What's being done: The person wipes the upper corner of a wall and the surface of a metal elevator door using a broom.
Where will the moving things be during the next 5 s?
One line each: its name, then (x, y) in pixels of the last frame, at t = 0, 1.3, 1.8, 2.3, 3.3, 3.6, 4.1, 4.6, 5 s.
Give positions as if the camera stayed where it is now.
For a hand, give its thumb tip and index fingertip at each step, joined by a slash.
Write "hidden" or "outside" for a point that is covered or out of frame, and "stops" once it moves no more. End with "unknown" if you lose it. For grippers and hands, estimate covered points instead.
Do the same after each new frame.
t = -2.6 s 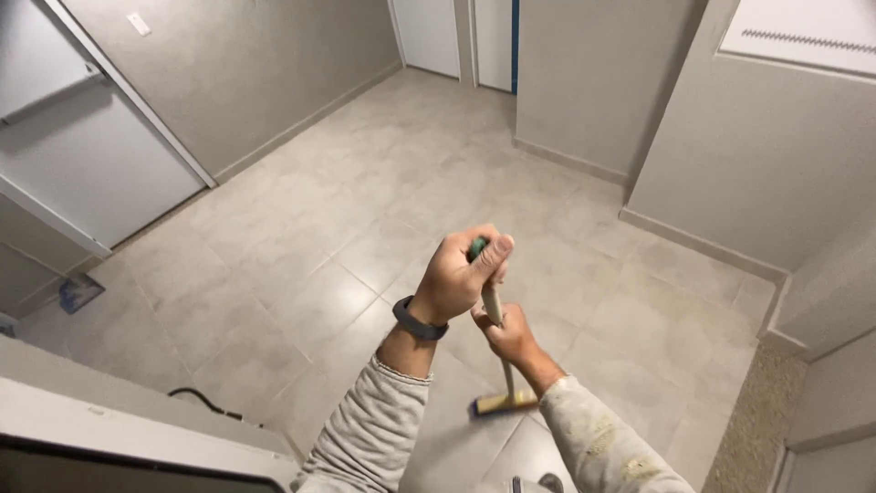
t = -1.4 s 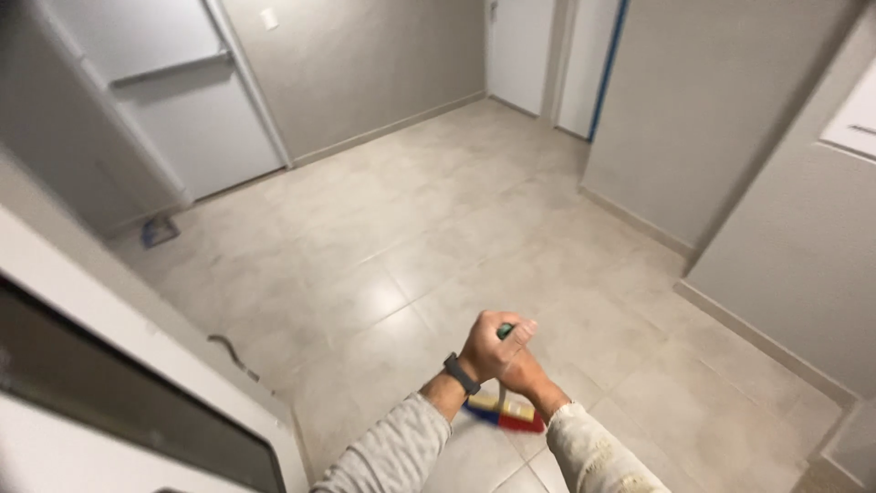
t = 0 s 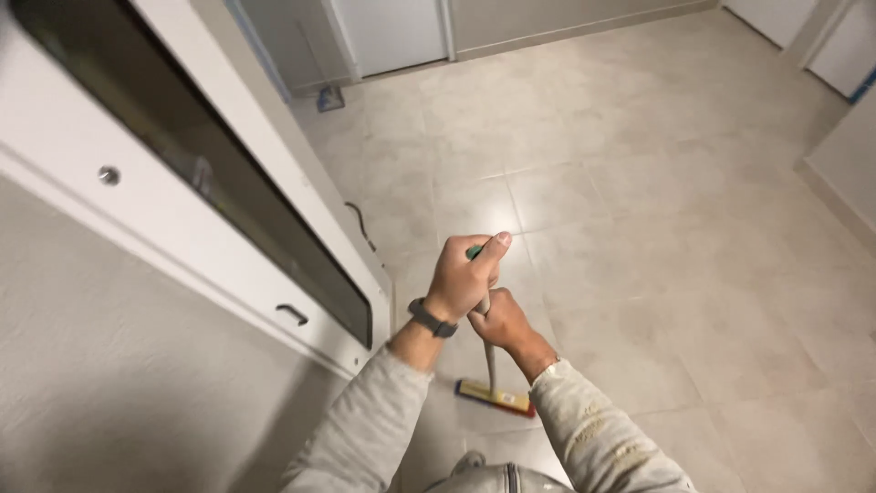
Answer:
broom with red and blue bristles: (490, 351) (428, 275) (468, 283) (475, 262) (540, 304) (549, 310) (549, 309) (547, 312) (563, 296)
left hand: (507, 235)/(484, 272) (431, 306)/(428, 315) (471, 271)/(455, 286) (470, 255)/(449, 269) (561, 304)/(532, 308) (575, 316)/(544, 316) (575, 313)/(544, 316) (569, 316)/(538, 316) (586, 295)/(554, 295)
right hand: (471, 304)/(474, 308) (423, 311)/(423, 307) (464, 295)/(477, 300) (465, 291)/(478, 268) (523, 312)/(533, 309) (528, 315)/(539, 310) (531, 317)/(540, 321) (528, 319)/(542, 327) (537, 306)/(549, 312)

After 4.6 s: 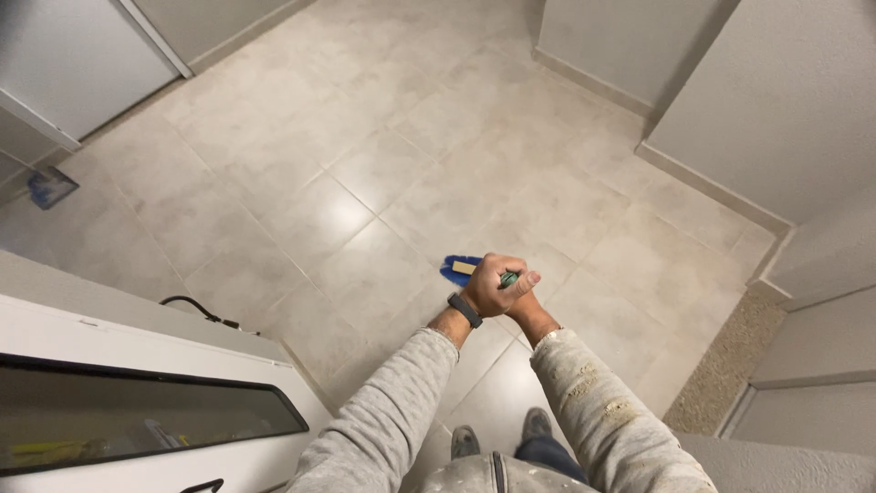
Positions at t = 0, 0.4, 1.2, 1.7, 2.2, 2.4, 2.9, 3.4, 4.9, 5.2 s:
broom with red and blue bristles: (501, 279) (506, 259) (529, 223) (525, 190) (550, 208) (512, 171) (436, 113) (488, 137) (601, 98) (615, 121)
left hand: (540, 277)/(510, 291) (542, 252)/(512, 266) (587, 191)/(555, 199) (586, 80)/(562, 108) (526, 108)/(520, 121) (502, 89)/(496, 109) (468, 67)/(449, 87) (475, 60)/(458, 86) outside/(582, 22) (631, 59)/(614, 74)
right hand: (479, 292)/(493, 292) (480, 277)/(492, 276) (510, 226)/(511, 218) (511, 189)/(509, 187) (537, 194)/(542, 196) (508, 185)/(512, 188) (447, 131)/(447, 135) (489, 158)/(495, 162) (584, 117)/(587, 127) (601, 130)/(601, 142)

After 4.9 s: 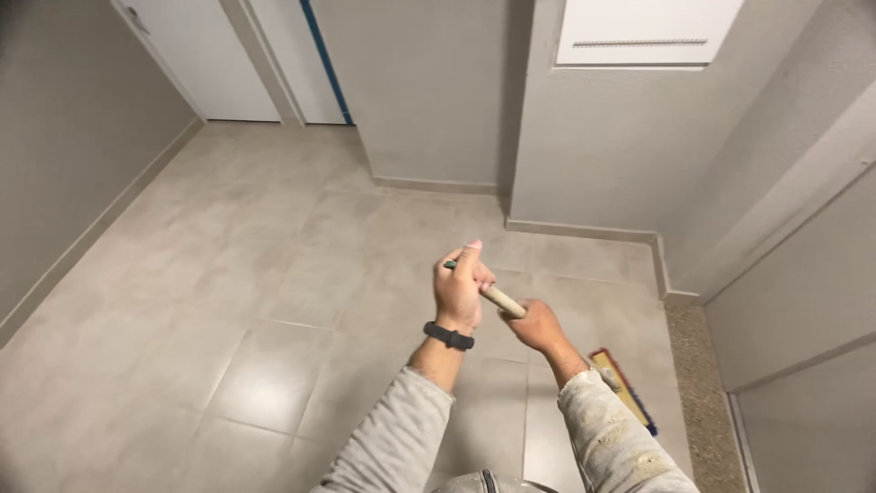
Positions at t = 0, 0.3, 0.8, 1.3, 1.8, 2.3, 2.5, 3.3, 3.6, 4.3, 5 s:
broom with red and blue bristles: (520, 312) (542, 317) (480, 305) (434, 256) (490, 255) (410, 240) (424, 225) (483, 227) (512, 174) (591, 169) (622, 124)
left hand: (472, 243)/(470, 274) (534, 274)/(526, 297) (510, 210)/(493, 236) (505, 159)/(480, 183) (468, 218)/(461, 231) (440, 166)/(420, 183) (451, 145)/(430, 167) (501, 152)/(477, 174) (537, 104)/(511, 130) (619, 110)/(601, 133) (640, 69)/(622, 90)
right hand: (501, 312)/(508, 316) (522, 310)/(527, 317) (459, 276)/(463, 269) (447, 235)/(447, 229) (477, 260)/(484, 270) (413, 232)/(418, 222) (434, 222)/(432, 216) (471, 220)/(472, 222) (497, 189)/(498, 190) (573, 192)/(574, 192) (605, 142)/(606, 145)

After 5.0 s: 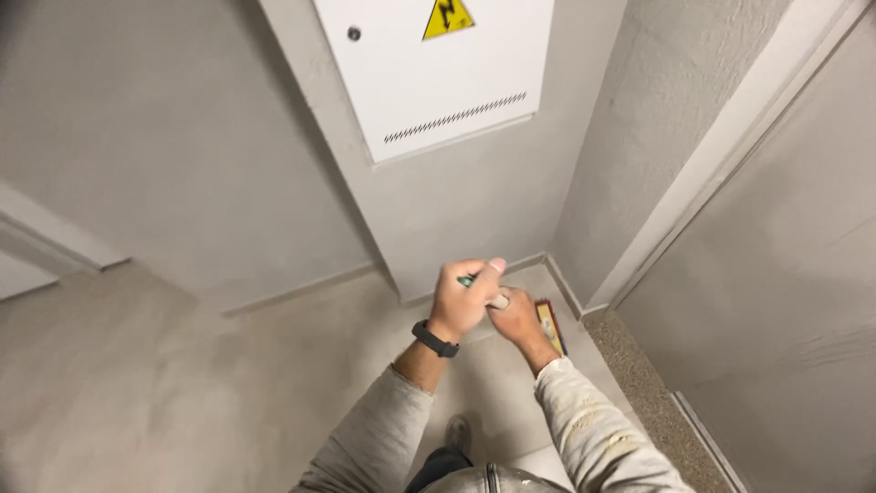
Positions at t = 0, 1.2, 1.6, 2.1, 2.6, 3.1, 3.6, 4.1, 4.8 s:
broom with red and blue bristles: (502, 303) (534, 167) (541, 172) (528, 155) (544, 105) (525, 116) (534, 123) (526, 123) (519, 126)
left hand: (501, 266)/(490, 298) (553, 136)/(536, 159) (569, 94)/(551, 119) (577, 60)/(573, 68) (579, 29)/(562, 53) (576, 8)/(555, 29) (575, 22)/(560, 41) (577, 25)/(563, 42) (559, 27)/(543, 48)
right hand: (485, 299)/(487, 298) (527, 178)/(529, 176) (528, 154)/(532, 155) (536, 132)/(543, 135) (541, 105)/(542, 116) (533, 99)/(535, 112) (538, 105)/(540, 116) (531, 98)/(532, 104) (519, 102)/(518, 116)

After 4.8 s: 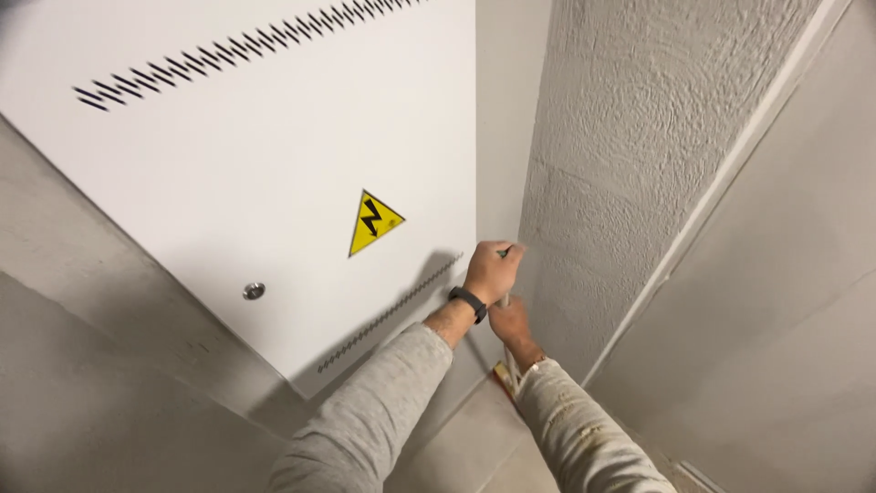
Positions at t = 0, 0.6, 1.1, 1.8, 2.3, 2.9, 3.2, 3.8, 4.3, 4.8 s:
broom with red and blue bristles: (509, 345) (503, 337) (513, 371) (485, 412) (499, 434) (508, 450) (486, 421) (462, 386) (443, 379) (445, 376)
left hand: (523, 244)/(512, 269) (518, 248)/(506, 273) (527, 285)/(521, 305) (515, 313)/(494, 345) (534, 364)/(512, 389) (559, 402)/(529, 426) (524, 372)/(493, 386) (488, 310)/(482, 327) (486, 314)/(473, 334) (485, 323)/(476, 330)
right hand: (486, 296)/(489, 308) (484, 295)/(486, 300) (496, 319)/(496, 321) (478, 354)/(478, 347) (491, 380)/(493, 375) (511, 385)/(514, 384) (498, 371)/(498, 369) (478, 341)/(480, 343) (460, 338)/(471, 323) (461, 331)/(474, 323)

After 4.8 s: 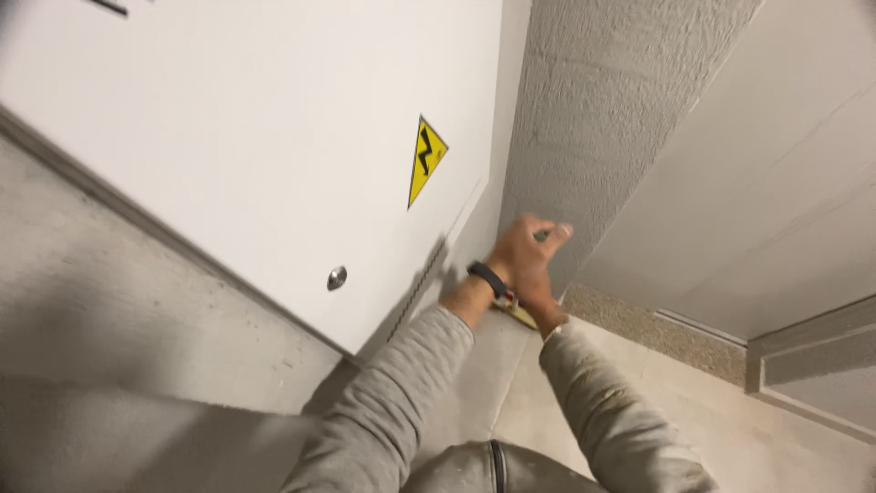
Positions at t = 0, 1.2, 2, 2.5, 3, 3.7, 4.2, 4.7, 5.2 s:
broom with red and blue bristles: (515, 299) (517, 302) (537, 281) (528, 312) (532, 327) (533, 348) (549, 361) (541, 333) (555, 290)
left hand: (566, 227)/(544, 240) (560, 216)/(536, 244) (573, 236)/(548, 268) (609, 203)/(568, 246) (618, 253)/(581, 283) (626, 270)/(585, 297) (627, 266)/(586, 292) (588, 265)/(563, 294) (590, 284)/(562, 309)
right hand: (506, 253)/(511, 243) (522, 246)/(499, 248) (544, 242)/(514, 249) (513, 266)/(517, 256) (521, 280)/(532, 257) (522, 285)/(550, 265) (541, 286)/(547, 289) (515, 300)/(521, 275) (507, 311)/(516, 303)

